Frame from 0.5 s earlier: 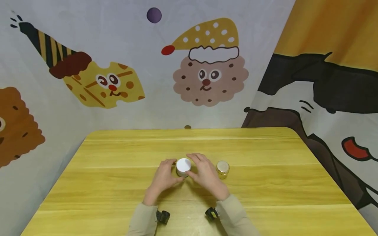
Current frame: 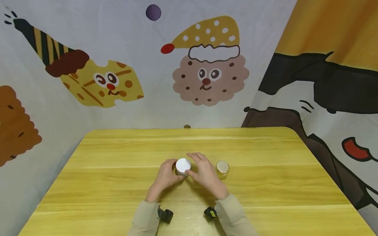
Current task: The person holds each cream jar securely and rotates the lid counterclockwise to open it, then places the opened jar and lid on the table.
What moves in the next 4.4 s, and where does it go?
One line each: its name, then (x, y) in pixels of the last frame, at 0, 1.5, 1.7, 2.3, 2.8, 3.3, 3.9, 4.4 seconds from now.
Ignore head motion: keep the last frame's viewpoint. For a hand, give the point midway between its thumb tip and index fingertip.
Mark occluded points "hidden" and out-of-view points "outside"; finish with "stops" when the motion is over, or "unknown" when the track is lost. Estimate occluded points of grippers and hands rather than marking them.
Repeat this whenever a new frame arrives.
white jar lid: (183, 165) (184, 162) (186, 159) (196, 154) (204, 153) (207, 155) stops
silver cream jar with white top: (182, 173) (183, 169) (185, 167) (194, 162) (202, 161) (206, 164) stops
left hand: (183, 171) (184, 167) (186, 165) (195, 160) (202, 159) (207, 162) stops
right hand: (187, 164) (187, 163) (189, 159) (197, 156) (203, 155) (206, 159) stops

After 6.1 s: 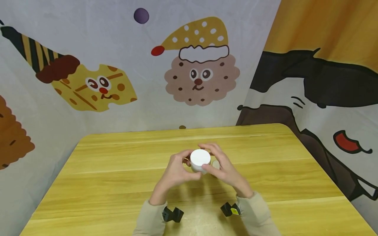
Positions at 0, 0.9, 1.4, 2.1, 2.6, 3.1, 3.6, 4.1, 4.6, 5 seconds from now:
white jar lid: (200, 158) (200, 158) (199, 158) (198, 158) (198, 158) (198, 158) (199, 157) (210, 155) (224, 159) (235, 162)
silver cream jar with white top: (199, 167) (199, 167) (198, 167) (197, 167) (197, 167) (197, 168) (197, 168) (189, 164) (179, 166) (171, 169)
left hand: (201, 165) (201, 164) (201, 164) (199, 164) (200, 165) (200, 165) (199, 166) (190, 167) (180, 169) (172, 173)
right hand: (201, 157) (202, 159) (201, 157) (201, 157) (201, 157) (201, 159) (201, 157) (213, 157) (227, 161) (237, 164)

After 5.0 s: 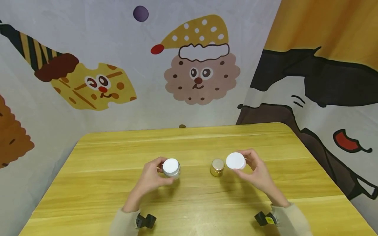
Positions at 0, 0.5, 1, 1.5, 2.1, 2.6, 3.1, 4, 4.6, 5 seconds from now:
white jar lid: (236, 161) (245, 165) (245, 173) (245, 180) (245, 185) stops
silver cream jar with white top: (171, 168) (168, 171) (169, 171) (167, 172) (167, 172) (166, 174) (166, 177) stops
left hand: (172, 172) (169, 175) (169, 175) (168, 176) (167, 177) (167, 178) (166, 180) (166, 182) (165, 183) (176, 168)
right hand: (238, 164) (245, 166) (244, 174) (243, 182) (242, 187) stops

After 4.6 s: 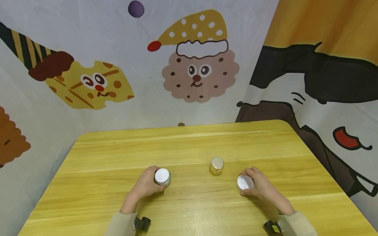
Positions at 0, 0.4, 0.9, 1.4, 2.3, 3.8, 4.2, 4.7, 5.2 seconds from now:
gold jar lid: (217, 163) (217, 163) (217, 163) (217, 163) (217, 163) (208, 153) (204, 150) (201, 146) (200, 147)
gold cream jar: (216, 170) (216, 170) (216, 170) (216, 170) (215, 169) (207, 161) (203, 158) (200, 155) (199, 155)
left hand: (163, 182) (175, 168) (202, 166) (212, 169) (218, 169) (209, 162) (204, 159) (201, 155) (201, 155)

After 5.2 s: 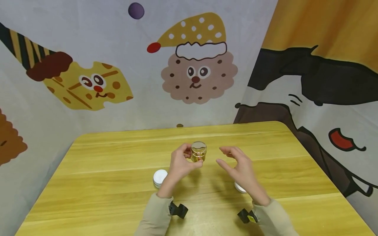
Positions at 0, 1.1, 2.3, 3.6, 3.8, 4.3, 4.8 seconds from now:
right hand: (220, 156) (198, 153) (200, 152) stops

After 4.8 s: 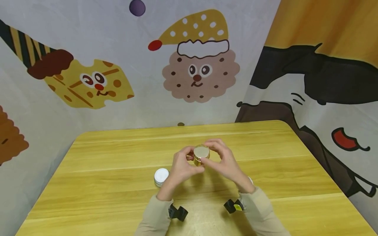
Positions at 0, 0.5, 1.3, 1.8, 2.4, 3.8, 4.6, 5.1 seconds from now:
gold jar lid: (201, 152) (202, 152) (208, 149) (216, 152) (225, 156) (223, 172) (221, 180) (221, 181)
right hand: (203, 153) (202, 154) (210, 151) (218, 153) (226, 157) (222, 174) (219, 184) (219, 185)

